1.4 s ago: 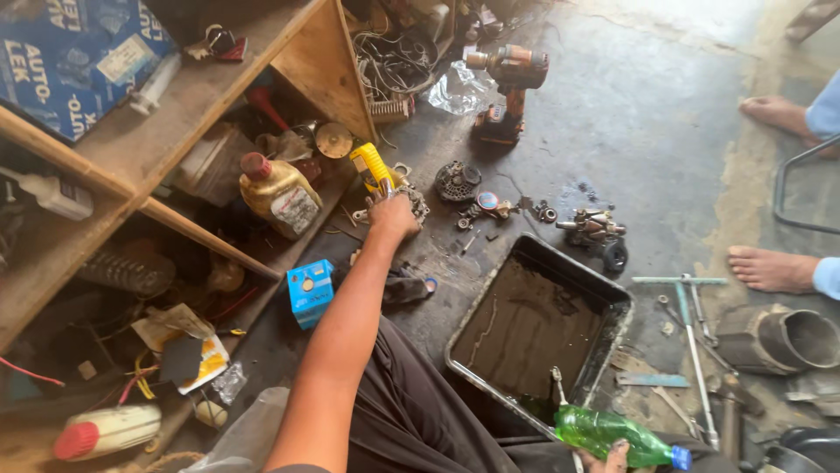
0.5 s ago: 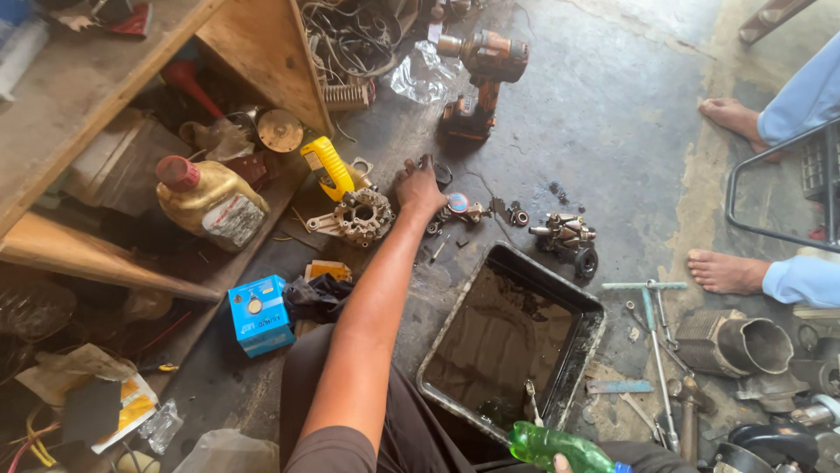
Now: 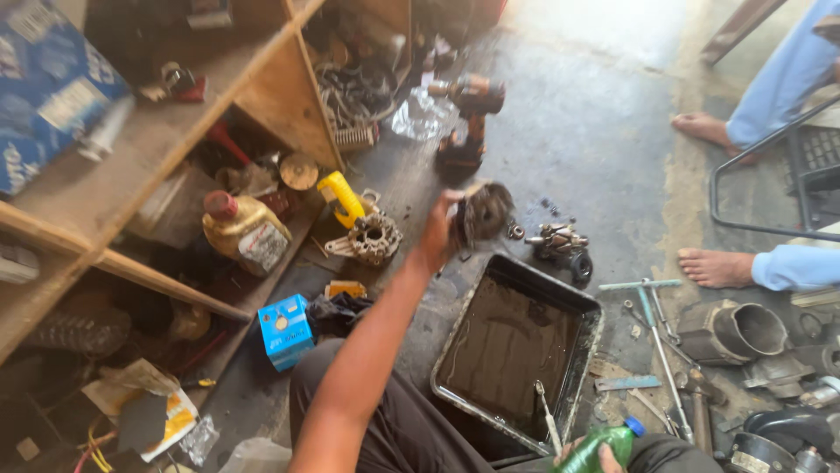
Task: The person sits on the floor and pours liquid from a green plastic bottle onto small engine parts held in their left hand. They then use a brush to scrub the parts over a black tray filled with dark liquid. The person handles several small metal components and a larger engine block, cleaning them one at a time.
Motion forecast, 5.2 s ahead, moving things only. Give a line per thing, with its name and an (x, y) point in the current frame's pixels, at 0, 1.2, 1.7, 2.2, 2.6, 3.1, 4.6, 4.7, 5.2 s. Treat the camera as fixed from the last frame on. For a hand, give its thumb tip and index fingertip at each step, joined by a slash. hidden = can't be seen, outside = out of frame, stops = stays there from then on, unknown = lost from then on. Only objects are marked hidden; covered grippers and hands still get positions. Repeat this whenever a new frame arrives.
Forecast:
green plastic bottle with blue cap: (601, 449) (570, 464) (576, 469) (563, 464) (551, 459) outside outside outside outside
round vented metal alternator cover: (483, 215) (552, 360) stops
left hand: (457, 191)/(488, 192) (540, 326)/(557, 341) (538, 325)/(556, 338) (541, 327)/(559, 344) (543, 329)/(563, 347) (541, 338)/(573, 339) (549, 340)/(578, 331) (551, 344)/(580, 334) (547, 330)/(569, 335)
right hand: (620, 435)/(579, 420) (577, 445)/(555, 452) (580, 453)/(553, 457) (568, 444)/(546, 447) (557, 440)/(536, 437) (549, 455)/(530, 456) (548, 456)/(531, 463) (549, 457)/(531, 462) (574, 457)/(555, 455)

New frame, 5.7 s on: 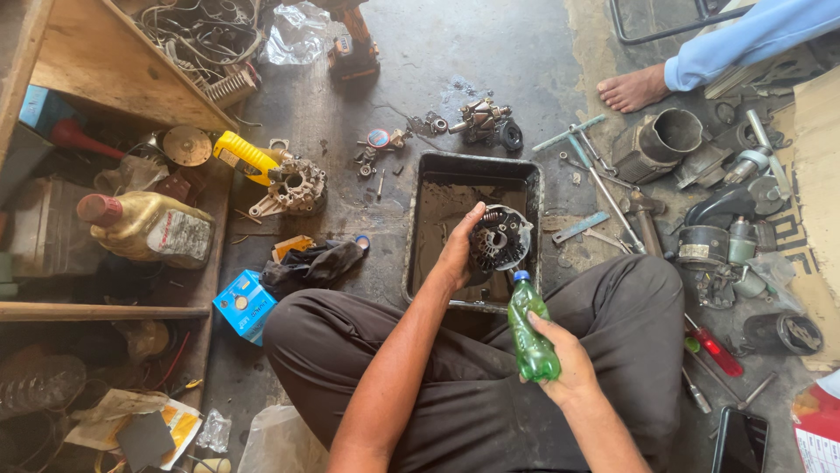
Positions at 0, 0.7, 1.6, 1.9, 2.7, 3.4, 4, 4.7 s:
green plastic bottle with blue cap: (532, 331) (524, 332) (584, 206) (560, 197) stops
round vented metal alternator cover: (499, 238) (502, 237) (458, 205) (448, 229) (456, 220) (459, 222) (460, 228) (470, 224)
small toothbrush-style scrubbing brush: (509, 280) (509, 280) (509, 280) (509, 280) (510, 252) (492, 259) (483, 256) (500, 257)
left hand: (479, 206)/(502, 218) (479, 208)/(503, 213) (456, 196)/(443, 198) (452, 207)/(438, 209) (433, 199)/(449, 195) (433, 208)/(447, 203) (435, 215)/(445, 212) (468, 225)/(466, 225)
right hand: (535, 316)/(521, 323) (526, 318)/(513, 318) (576, 212)/(586, 200) (551, 201)/(564, 189) (512, 271)/(516, 261) (490, 277)/(491, 256) (486, 282)/(485, 268) (484, 275)/(491, 266)

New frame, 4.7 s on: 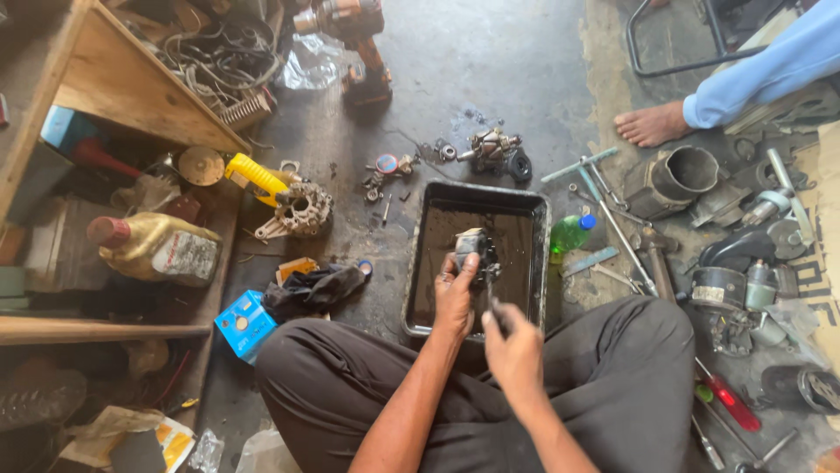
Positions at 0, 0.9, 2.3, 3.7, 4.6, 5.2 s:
round vented metal alternator cover: (475, 256) (488, 261) (492, 265) (489, 272) stops
small toothbrush-style scrubbing brush: (497, 311) (524, 290) (499, 306) (515, 294) (509, 304) (524, 293)
left hand: (473, 257)/(471, 257) (493, 275)/(486, 251) (491, 284)/(491, 252) (492, 286)/(482, 228) (481, 289)/(490, 239) (498, 293)/(490, 255)
right hand: (487, 311)/(494, 301) (522, 303)/(524, 285) (500, 309)/(498, 294) (510, 306)/(510, 290) (509, 306)/(510, 291) (519, 299)/(523, 288)

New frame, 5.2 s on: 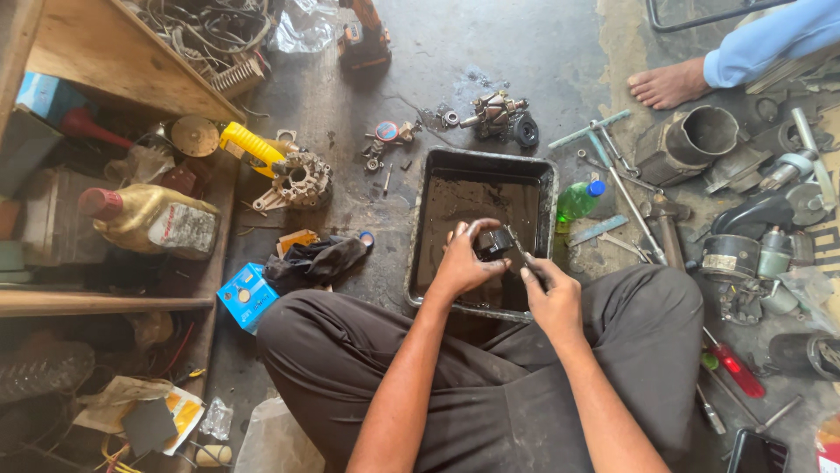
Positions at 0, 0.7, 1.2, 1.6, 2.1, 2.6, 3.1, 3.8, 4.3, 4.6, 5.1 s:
round vented metal alternator cover: (495, 243) (487, 237) (483, 240) (480, 242) (482, 245) (477, 238) (480, 240) (481, 240) (483, 240) (481, 239) (488, 232)
small toothbrush-style scrubbing brush: (529, 264) (521, 269) (507, 267) (505, 253) (502, 258) (507, 273) (503, 267) (506, 267) (510, 258) (499, 271) (525, 262)
left hand: (503, 264)/(494, 225) (493, 249)/(487, 218) (489, 252)/(484, 230) (488, 254)/(482, 227) (488, 255)/(481, 228) (493, 246)/(477, 228) (488, 252)/(480, 232) stops
right hand: (524, 270)/(528, 259) (522, 281)/(522, 266) (506, 274)/(508, 261) (506, 269)/(506, 255) (502, 271)/(502, 256) (513, 281)/(513, 270) (506, 270)/(505, 258) (505, 271)/(504, 257) (505, 272)/(502, 257) (502, 273)/(502, 260) (524, 271)/(525, 260)

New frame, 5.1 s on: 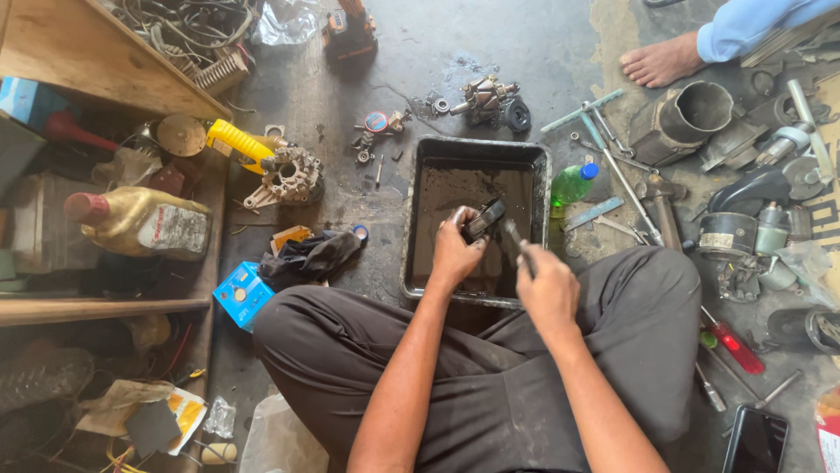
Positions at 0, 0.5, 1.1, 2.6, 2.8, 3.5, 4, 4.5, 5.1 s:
round vented metal alternator cover: (484, 221) (479, 227) (484, 230) (475, 232) (478, 232) (486, 238) (491, 235) (479, 226) (481, 226)
small toothbrush-style scrubbing brush: (522, 250) (510, 256) (512, 251) (507, 267) (521, 248) (510, 251) (528, 256) (511, 253) (503, 248)
right hand: (521, 259)/(522, 247) (505, 261)/(507, 248) (503, 256)/(507, 245) (509, 275)/(510, 265) (520, 259)/(523, 246) (511, 262)/(513, 247) (525, 266)/(529, 254) (513, 265)/(516, 250) (508, 250)/(510, 236)

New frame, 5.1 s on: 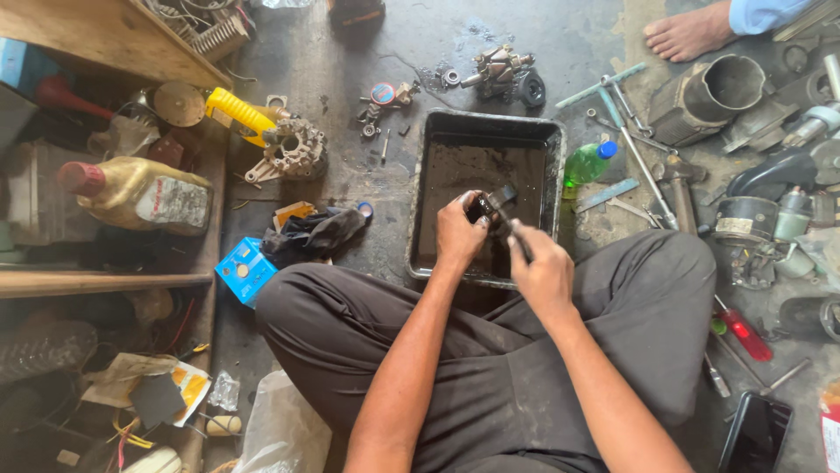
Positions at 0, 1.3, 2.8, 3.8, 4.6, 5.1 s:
round vented metal alternator cover: (491, 206) (495, 207) (489, 202) (494, 210) (497, 224) (508, 219)
small toothbrush-style scrubbing brush: (513, 230) (522, 232) (509, 253) (516, 238) (526, 224) (550, 213)
left hand: (491, 216)/(485, 198) (487, 218)/(485, 196) (504, 208)/(481, 206) (491, 222)/(499, 198) (513, 227)/(492, 217) (509, 216)/(498, 210)
right hand: (519, 232)/(522, 218) (520, 236)/(522, 219) (509, 262)/(510, 255) (522, 236)/(524, 222) (527, 235)/(532, 219) (546, 227)/(553, 211)

